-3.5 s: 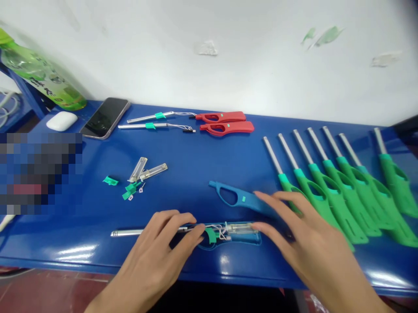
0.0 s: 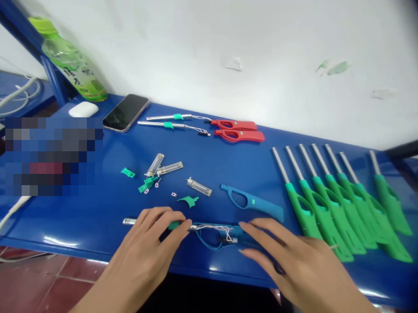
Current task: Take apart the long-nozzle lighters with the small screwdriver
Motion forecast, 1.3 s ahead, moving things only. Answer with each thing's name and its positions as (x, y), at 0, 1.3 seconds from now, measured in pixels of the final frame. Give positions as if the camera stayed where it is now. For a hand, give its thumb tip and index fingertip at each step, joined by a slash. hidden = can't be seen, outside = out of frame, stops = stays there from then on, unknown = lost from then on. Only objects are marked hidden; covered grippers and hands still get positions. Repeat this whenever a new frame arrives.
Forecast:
metal nozzle with wires: (173, 225) (162, 188)
left hand: (171, 233)/(192, 225) (183, 195)/(190, 195)

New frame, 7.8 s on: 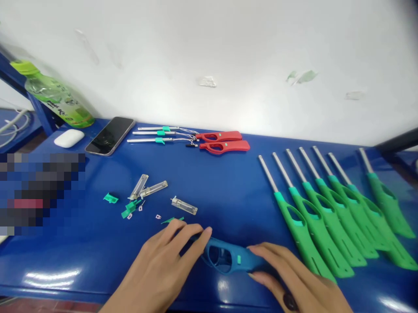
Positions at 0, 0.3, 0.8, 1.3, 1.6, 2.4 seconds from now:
blue lighter body shell: (225, 258) (224, 257) (222, 257) (224, 249) (226, 248) (229, 248)
small dark screwdriver: (279, 292) (278, 301) (280, 306) (272, 294) (274, 291) (271, 279)
left hand: (178, 250)/(210, 230) (166, 255)/(205, 233) (165, 260)/(197, 238) (168, 256)/(200, 236) (172, 258)/(197, 235) (172, 251)/(202, 230)

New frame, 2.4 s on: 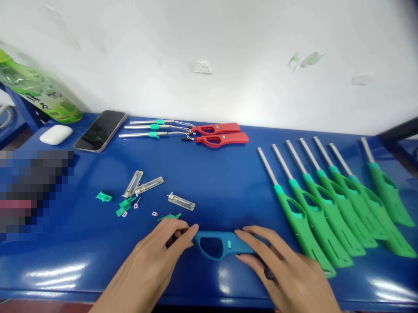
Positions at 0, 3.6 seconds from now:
blue lighter body shell: (227, 244) (226, 151)
blue lighter cover shell: (229, 244) (226, 149)
left hand: (170, 248)/(200, 226) (173, 198)/(171, 194)

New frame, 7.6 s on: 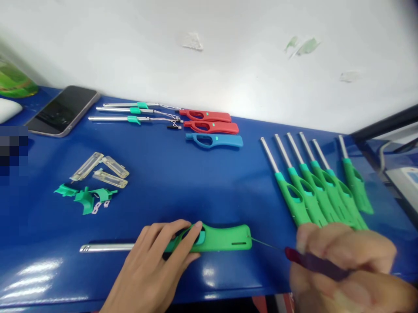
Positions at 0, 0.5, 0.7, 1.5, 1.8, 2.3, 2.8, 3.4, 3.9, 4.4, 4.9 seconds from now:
small dark screwdriver: hidden hidden hidden (303, 244) (304, 243) (278, 248) (228, 208) (146, 156) (274, 267) (295, 256) (266, 266)
green long-nozzle lighter: (196, 239) (196, 239) (196, 239) (196, 239) (196, 239) (197, 239) (195, 243) (197, 245) (203, 268) (219, 264) (199, 249)
left hand: (188, 250)/(201, 223) (187, 252)/(201, 224) (187, 254)/(200, 226) (187, 250)/(200, 224) (189, 253)/(202, 225) (189, 252)/(201, 224) (194, 251)/(199, 225) (201, 255)/(199, 228) (183, 304)/(194, 250) (181, 299)/(193, 259) (160, 258)/(184, 242)

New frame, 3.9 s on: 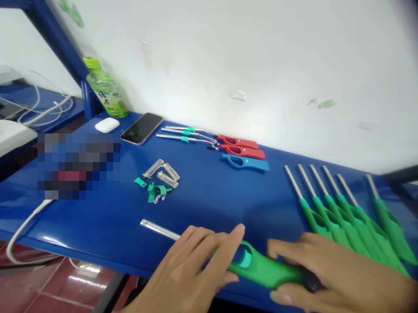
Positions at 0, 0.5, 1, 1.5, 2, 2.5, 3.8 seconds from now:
small dark screwdriver: (307, 277) (327, 278) (298, 279) (290, 293) (286, 288) (286, 290) (289, 283)
green long-nozzle lighter: (243, 260) (252, 266) (234, 249) (232, 261) (232, 257) (232, 258) (231, 252)
green lighter cover shell: hidden hidden (246, 252) (244, 264) (244, 260) (244, 261) (264, 225)
left hand: (234, 276)/(246, 234) (228, 277)/(232, 254) (206, 246)/(224, 238) (213, 266)/(223, 262) (220, 275)/(227, 259) (222, 279)/(226, 259) (188, 247)/(210, 239)
right hand: (280, 294)/(272, 270) (289, 281)/(282, 258) (275, 264)/(252, 243) (274, 280)/(250, 255) (282, 276)/(254, 251) (287, 277)/(256, 250) (286, 259)/(256, 246)

